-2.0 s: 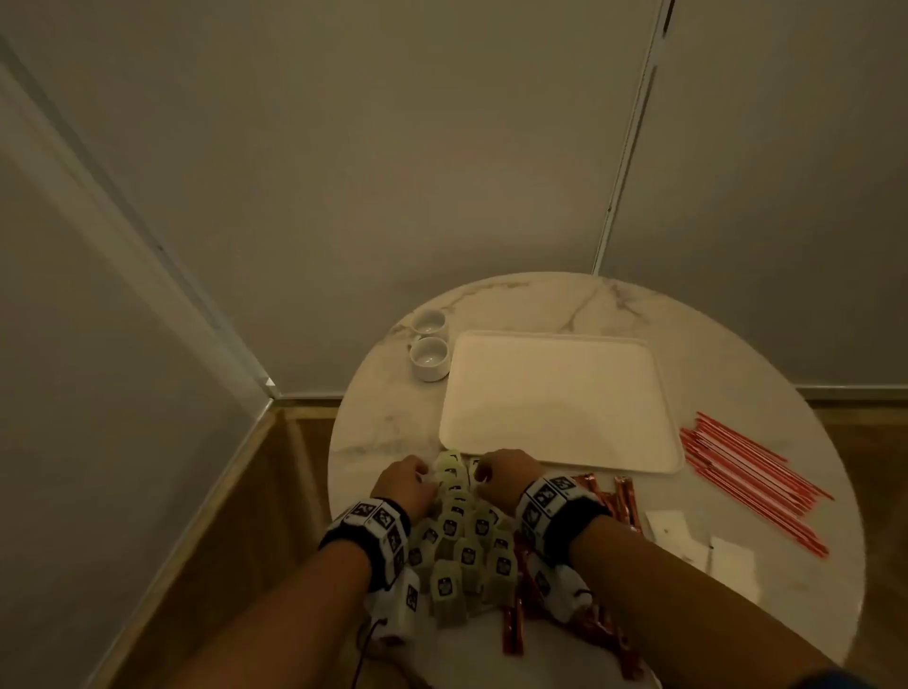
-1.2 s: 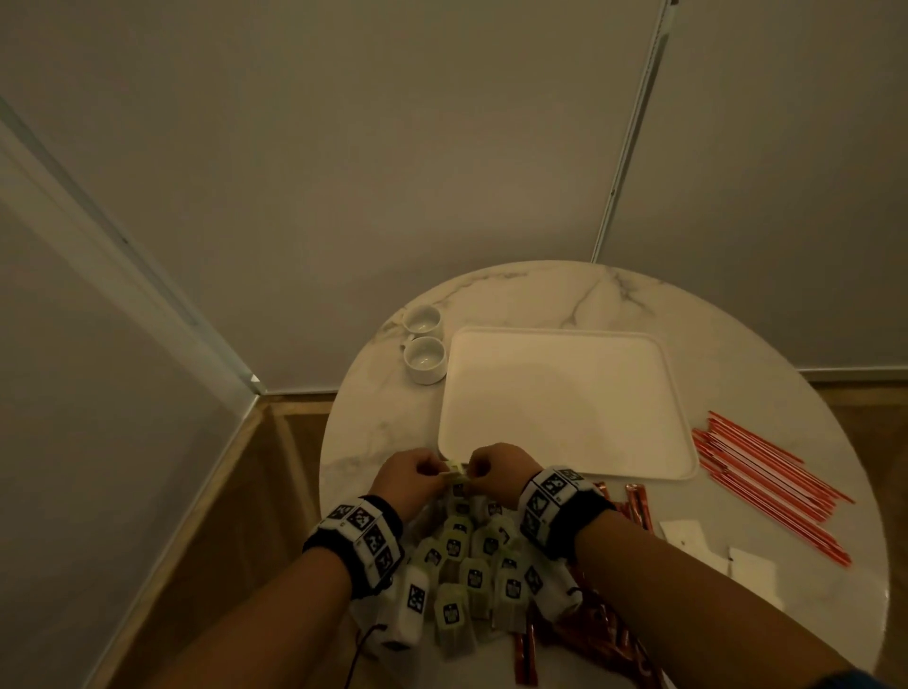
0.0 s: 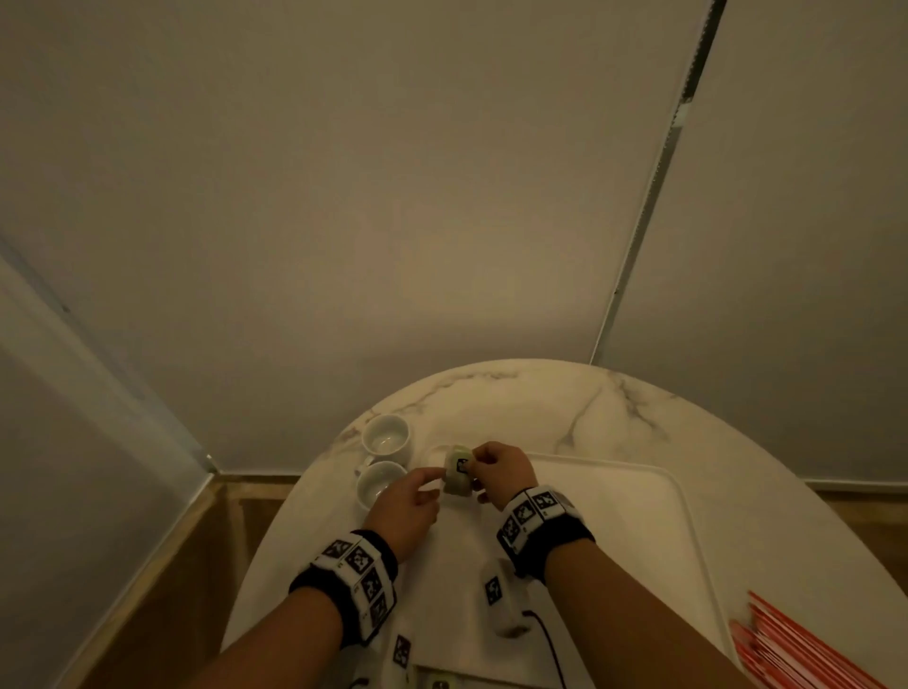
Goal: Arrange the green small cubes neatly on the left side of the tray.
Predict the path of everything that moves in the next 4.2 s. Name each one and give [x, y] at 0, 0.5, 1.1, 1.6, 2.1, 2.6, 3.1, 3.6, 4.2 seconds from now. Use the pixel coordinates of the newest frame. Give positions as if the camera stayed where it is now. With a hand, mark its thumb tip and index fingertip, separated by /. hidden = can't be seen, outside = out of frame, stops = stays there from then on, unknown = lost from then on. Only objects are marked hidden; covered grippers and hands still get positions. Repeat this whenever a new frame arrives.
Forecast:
white tray: [575, 561] [575, 561] [575, 561] [575, 561] [575, 561] [575, 561] [575, 561] [550, 559] [550, 592]
small green cube packet: [458, 470] [447, 468] [443, 457] [438, 453] [435, 456] [432, 459] [428, 510] stops
left hand: [436, 500]/[449, 473] [445, 526]/[460, 492] [448, 549]/[455, 511] [448, 539]/[452, 507] [445, 541]/[451, 514] [443, 543]/[444, 521] [399, 548]/[394, 559] [399, 602]/[385, 593] [388, 638]/[374, 629]
right hand: [469, 464]/[466, 461] [459, 457]/[460, 459] [454, 448]/[462, 452] [436, 466]/[454, 480] [425, 473]/[443, 482] [429, 470]/[444, 483] [668, 576]/[690, 555] [731, 653]/[739, 643] [727, 675]/[737, 628]

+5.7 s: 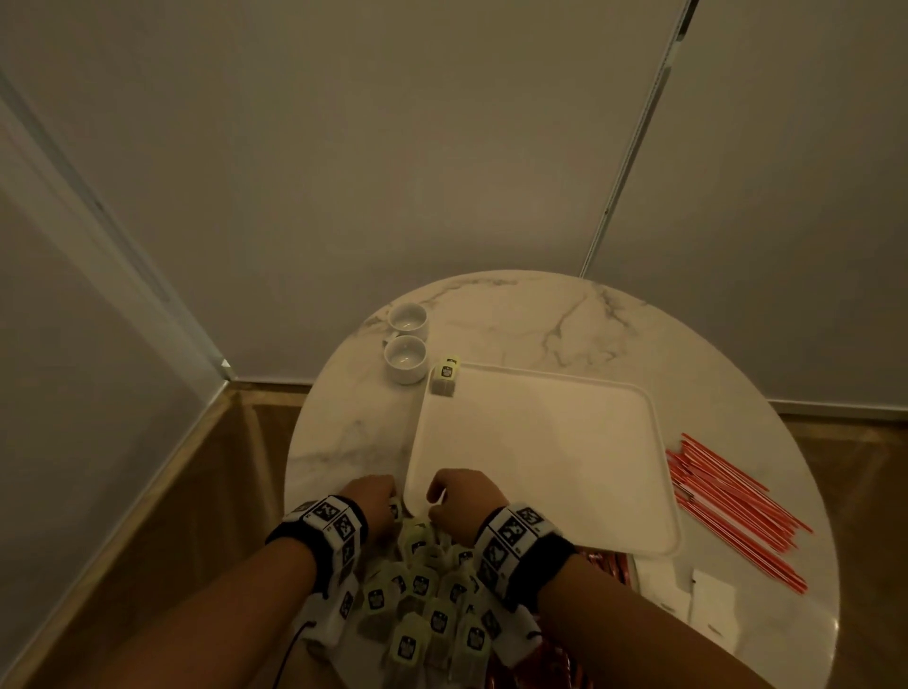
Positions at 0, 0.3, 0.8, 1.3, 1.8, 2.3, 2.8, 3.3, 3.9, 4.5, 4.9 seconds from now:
small green cube packet: [396, 509] [380, 505] [434, 414] [441, 395] [439, 392] stops
small green cube packet: hidden hidden hidden hidden hidden [420, 531] [428, 521] [442, 429] [443, 405] [433, 400] [439, 391]
small green cube packet: hidden hidden hidden hidden hidden hidden hidden [428, 449] [419, 457] [420, 470] [415, 439]
left hand: [394, 519]/[391, 500] [380, 496]/[378, 478] [432, 413]/[428, 374] [413, 444]/[411, 431] [416, 450]/[413, 439] [406, 534]/[403, 526] [415, 530]/[415, 503] [430, 463]/[438, 448] [418, 470]/[416, 457] [416, 483]/[426, 468] [417, 450]/[416, 432]
right hand: [437, 505]/[431, 496] [411, 470]/[415, 455] [434, 398]/[438, 398] [451, 385]/[450, 383] [461, 378]/[460, 373] [446, 526]/[445, 519] [428, 528]/[438, 515] [437, 446]/[438, 445] [451, 417]/[450, 415] [447, 403]/[455, 398] [445, 413]/[441, 414]

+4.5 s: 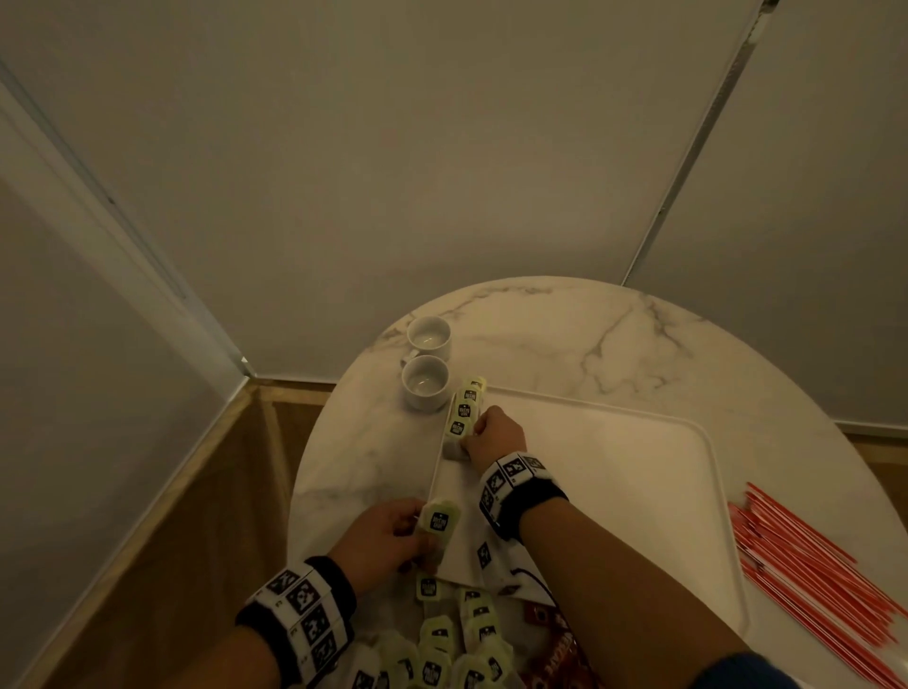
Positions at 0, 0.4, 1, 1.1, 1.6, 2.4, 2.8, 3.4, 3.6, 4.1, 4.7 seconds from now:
small green cube packet: hidden [447, 484] [474, 460] [478, 457] [460, 460] [455, 445] [456, 439] stops
small green cube packet: [438, 523] [433, 488] [443, 477] [443, 478] [452, 503] [449, 490] [450, 487] [450, 466] [455, 460] stops
left hand: [433, 539]/[445, 521] [436, 501]/[435, 479] [440, 489]/[439, 484] [436, 493]/[435, 487] [432, 512]/[434, 508] [427, 503]/[431, 493] [430, 499]/[434, 489] [432, 486]/[437, 472] [435, 483]/[443, 468] [437, 475]/[444, 456] [441, 504]/[466, 469]
right hand: [471, 435]/[480, 430] [469, 452]/[463, 453] [483, 464]/[476, 467] [491, 463]/[483, 460] [473, 462]/[466, 464] [471, 443]/[473, 452] [473, 439]/[472, 443] [480, 444]/[481, 453] [459, 473]/[475, 462] [460, 471]/[462, 463] [475, 451]/[478, 432]

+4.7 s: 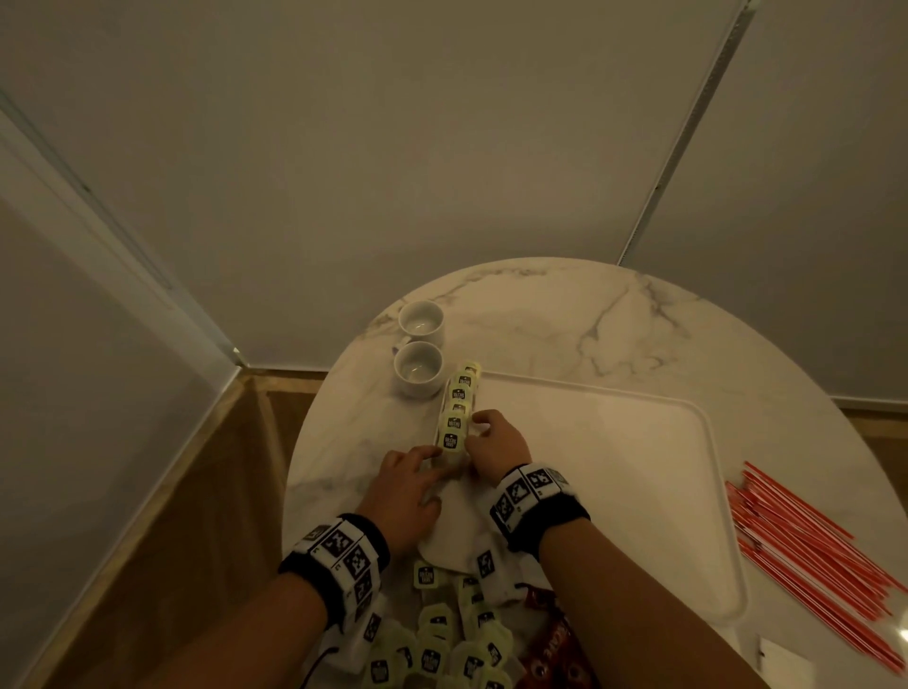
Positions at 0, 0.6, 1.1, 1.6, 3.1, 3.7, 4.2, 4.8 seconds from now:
small green cube packet: hidden hidden hidden hidden [500, 401] [491, 381] [491, 377] [497, 372]
small green cube packet: hidden hidden hidden hidden [471, 443] [459, 460] [459, 455] [458, 435]
small green cube packet: hidden hidden hidden hidden [463, 478] [451, 493] [448, 488] [450, 470]
left hand: [436, 493]/[461, 457] [431, 510]/[440, 490] [440, 588]/[415, 569] [456, 584]/[424, 553] [472, 476]/[478, 452] [459, 500]/[466, 470] [456, 493]/[463, 464] [459, 473]/[459, 439]
right hand: [470, 438]/[473, 419] [459, 473]/[458, 468] [482, 618]/[492, 596] [474, 625]/[490, 589] [516, 391]/[508, 399] [504, 378]/[503, 379] [480, 389]/[491, 353] [484, 376]/[496, 351]

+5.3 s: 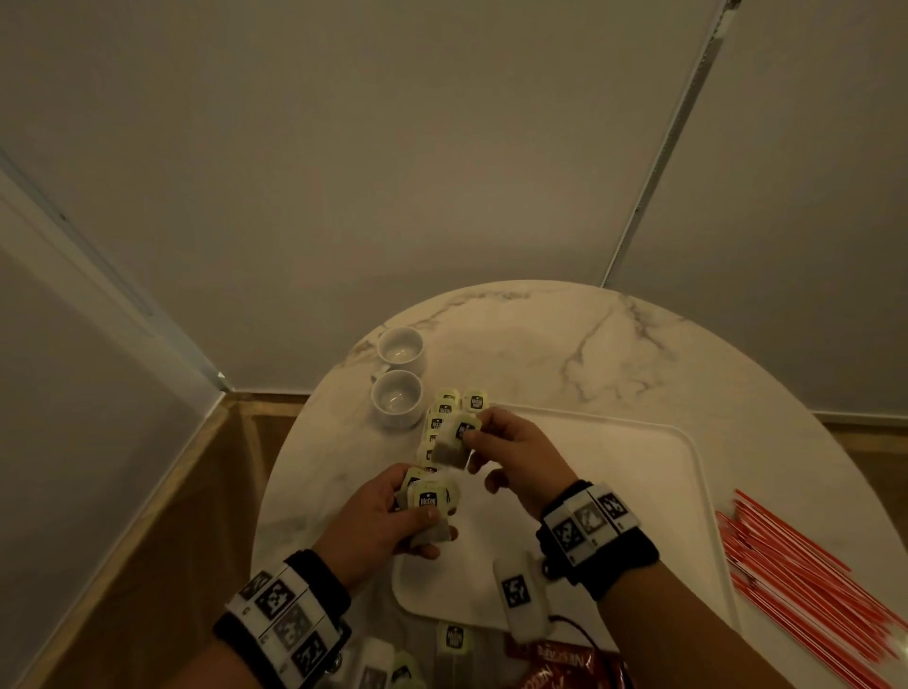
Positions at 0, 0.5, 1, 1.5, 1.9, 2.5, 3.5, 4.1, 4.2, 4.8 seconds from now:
small green cube packet: [458, 438] [473, 421] stops
small green cube packet: hidden hidden hidden [440, 522] [443, 501] [483, 457] [467, 439] stops
small green cube packet: hidden hidden hidden hidden hidden [402, 496] [415, 494] [459, 487] [470, 472] [460, 458]
small green cube packet: [428, 506] [406, 534] [408, 551] [421, 546] [423, 518] [411, 528] [426, 522] [434, 549] [428, 552] [420, 550]
left hand: [435, 510]/[440, 481] [412, 545]/[418, 513] [416, 561]/[423, 529] [428, 556]/[433, 522] [427, 525]/[423, 484] [415, 533]/[414, 497] [415, 533]/[415, 487] [433, 570]/[435, 502] [431, 574]/[434, 505] [414, 570]/[429, 512]
right hand: [465, 437]/[467, 440] [484, 421]/[478, 426] [483, 425]/[490, 413] [491, 418]/[489, 414] [449, 476]/[453, 488] [498, 445]/[494, 444] [478, 410]/[478, 418] [478, 474]/[470, 482] [490, 467]/[481, 469] [475, 451]/[469, 449]

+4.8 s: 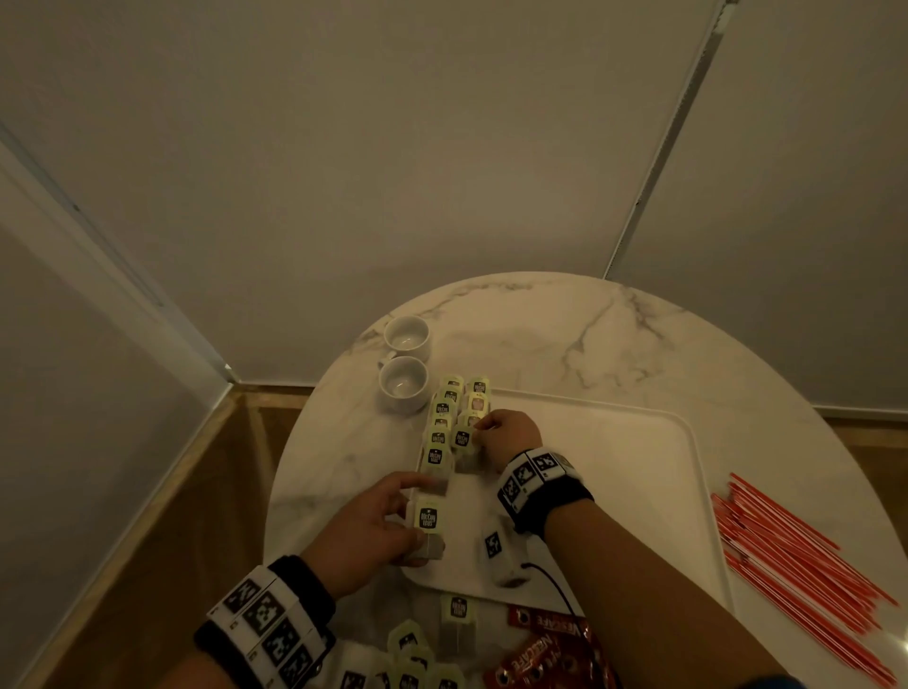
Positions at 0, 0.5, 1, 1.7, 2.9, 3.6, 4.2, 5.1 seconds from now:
small green cube packet: [427, 523] [422, 512] [436, 514] [470, 466] [464, 472] stops
bunch of green cube packets: hidden hidden [407, 667] [407, 667] [407, 667] [418, 642] [461, 584] [430, 532]
left hand: [421, 542]/[435, 488] [418, 525]/[425, 464] [428, 523]/[434, 466] [412, 537]/[424, 514] [356, 628]/[358, 601] [392, 681]/[394, 638] [422, 589]/[418, 593] [432, 561]/[440, 526]
right hand: [479, 435]/[473, 433] [485, 426]/[480, 424] [443, 513]/[445, 514] [471, 461]/[475, 461] outside/[444, 651] [452, 688]/[453, 663] [482, 595]/[487, 565] [451, 554]/[463, 552]

